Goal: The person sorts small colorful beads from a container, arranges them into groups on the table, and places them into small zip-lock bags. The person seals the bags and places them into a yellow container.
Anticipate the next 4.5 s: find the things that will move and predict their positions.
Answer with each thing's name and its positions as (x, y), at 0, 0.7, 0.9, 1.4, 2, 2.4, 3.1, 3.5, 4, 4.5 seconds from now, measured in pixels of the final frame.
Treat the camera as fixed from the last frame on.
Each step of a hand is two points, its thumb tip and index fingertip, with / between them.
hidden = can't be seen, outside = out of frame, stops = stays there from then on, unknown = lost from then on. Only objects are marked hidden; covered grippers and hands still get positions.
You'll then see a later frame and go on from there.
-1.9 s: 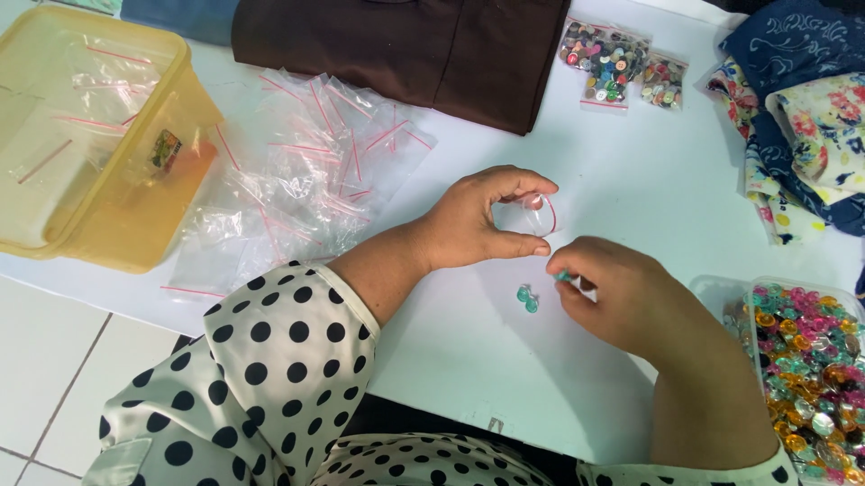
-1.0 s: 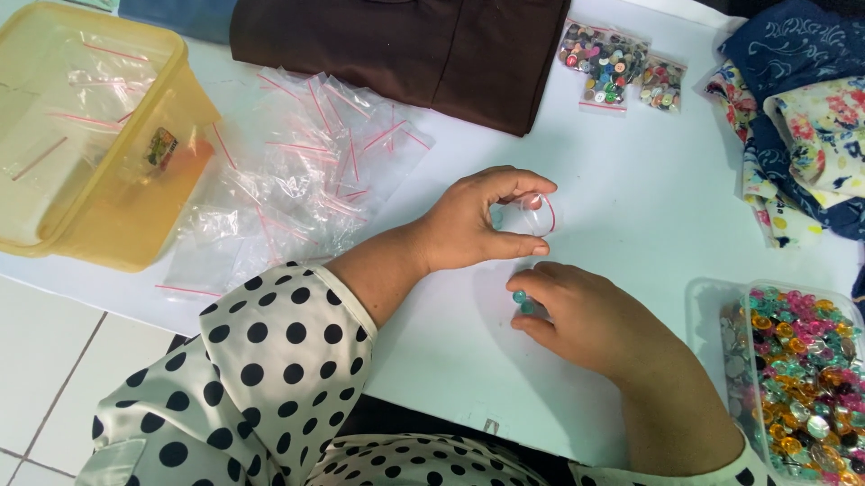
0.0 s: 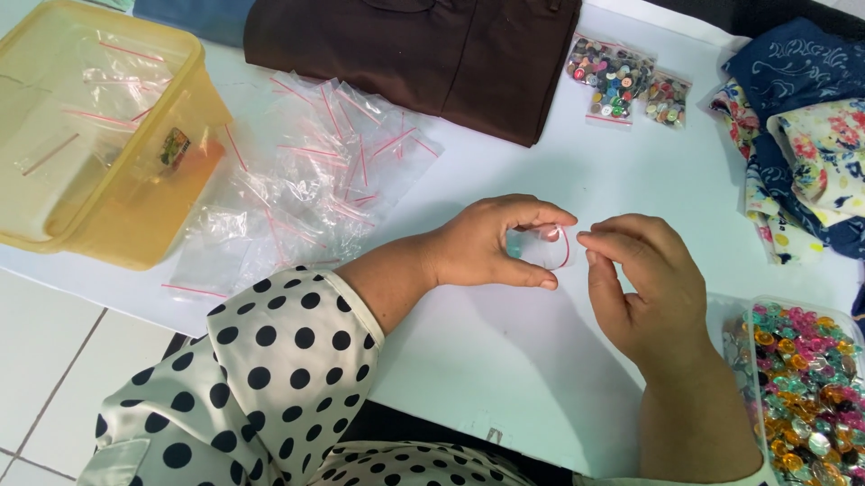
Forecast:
small clear zip-lock bag with red strip: (539, 246) (548, 258) (558, 245) (571, 247) (577, 204) (573, 201) (571, 200) (568, 206) (560, 223) (542, 265)
left hand: (553, 287)/(570, 223) (552, 289)/(581, 206) (547, 280)/(574, 216) (542, 270)/(558, 255) (545, 250)/(560, 211) (545, 247)/(557, 206) (547, 248)/(551, 221) (543, 248)/(551, 221) (536, 239)/(542, 230) (505, 252)/(516, 265)
right hand: (594, 248)/(582, 231) (589, 251)/(589, 244) (603, 243)/(608, 241) (622, 231)/(625, 230) (565, 257)/(592, 204) (582, 243)/(598, 200) (573, 247)/(590, 205) (576, 241)/(581, 217) (565, 248)/(567, 243) (569, 265)/(558, 261)

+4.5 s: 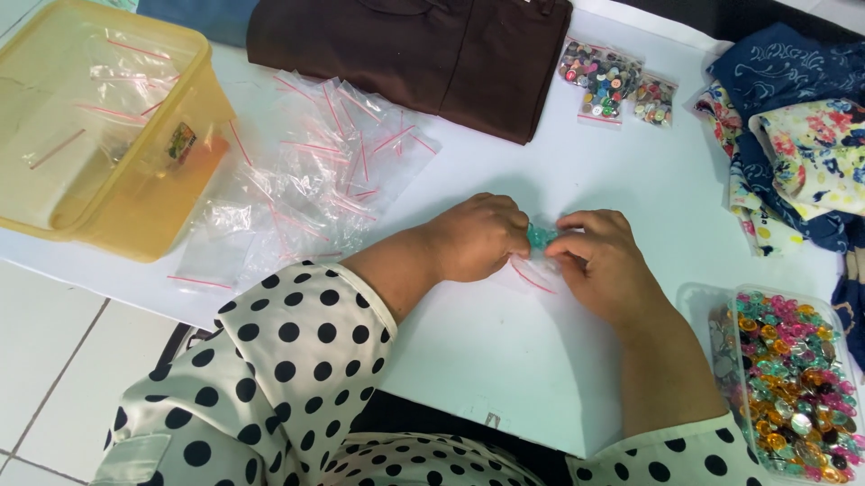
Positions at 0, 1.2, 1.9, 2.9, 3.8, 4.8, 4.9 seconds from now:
left hand: (503, 246)/(514, 258) (496, 277)/(504, 265) (494, 281)/(498, 270) (505, 276)/(510, 274) (488, 296)/(506, 284) stops
right hand: (564, 258)/(553, 254) (550, 286)/(551, 265) (542, 279)/(533, 261) (531, 286)/(528, 275) (536, 284)/(533, 262) (536, 284)/(539, 263) (544, 284)/(545, 264)

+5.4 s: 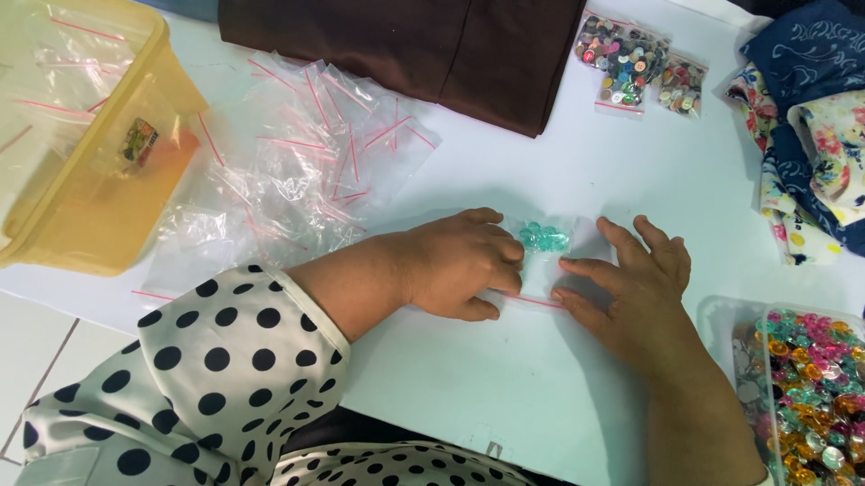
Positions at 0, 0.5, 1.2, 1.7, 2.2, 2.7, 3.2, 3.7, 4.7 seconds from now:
small clear zip-lock bag with red strip: (541, 266) (539, 250) (559, 323) (546, 273) (546, 278) (537, 266) (528, 260) (526, 260) (517, 270)
left hand: (492, 313)/(506, 296) (509, 270)/(500, 273) (544, 279)/(550, 283) (524, 248)/(535, 223) (523, 247)/(525, 249) (529, 256)/(523, 261) (500, 270)/(496, 278) (490, 273)/(482, 278) (511, 243)/(510, 237)
right hand: (561, 296)/(563, 269) (559, 293)/(558, 286) (612, 291)/(609, 304) (581, 259)/(583, 274) (587, 259)/(587, 274) (573, 263)/(570, 255) (549, 277)/(542, 261) (573, 280)/(535, 281) (551, 260)/(552, 237)

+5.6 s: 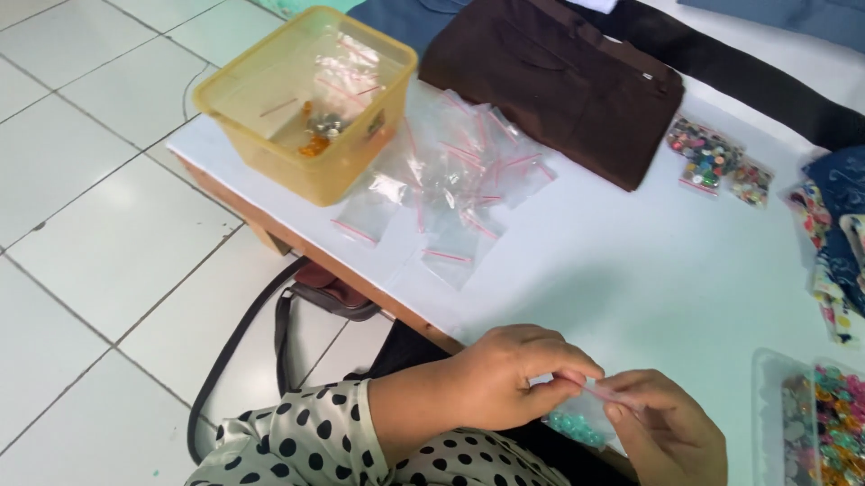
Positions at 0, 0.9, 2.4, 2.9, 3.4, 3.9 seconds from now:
small clear zip-lock bag with red strip: (584, 410) (315, 120) hidden hidden hidden hidden
left hand: (576, 379)/(595, 371) (262, 68)/(269, 60) (480, 321)/(482, 303) (545, 317)/(553, 296) (691, 395)/(694, 406) outside/(720, 482)
right hand: (611, 408)/(612, 404) (364, 84)/(364, 82) (524, 315)/(522, 299) (619, 342)/(607, 341) (708, 428)/(726, 418) outside

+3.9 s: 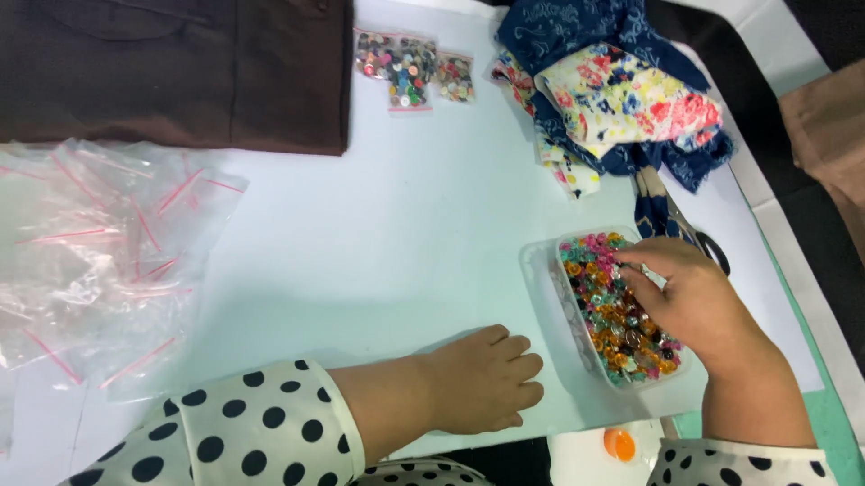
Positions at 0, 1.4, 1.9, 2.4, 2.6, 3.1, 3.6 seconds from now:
left hand: (519, 423)/(524, 389) (512, 450)/(492, 452) unknown
right hand: (626, 275)/(616, 253) (478, 321)/(460, 310) (425, 304)/(401, 299) (410, 328)/(388, 312) (395, 303)/(395, 291) (616, 306)/(602, 284) (612, 282)/(594, 260)

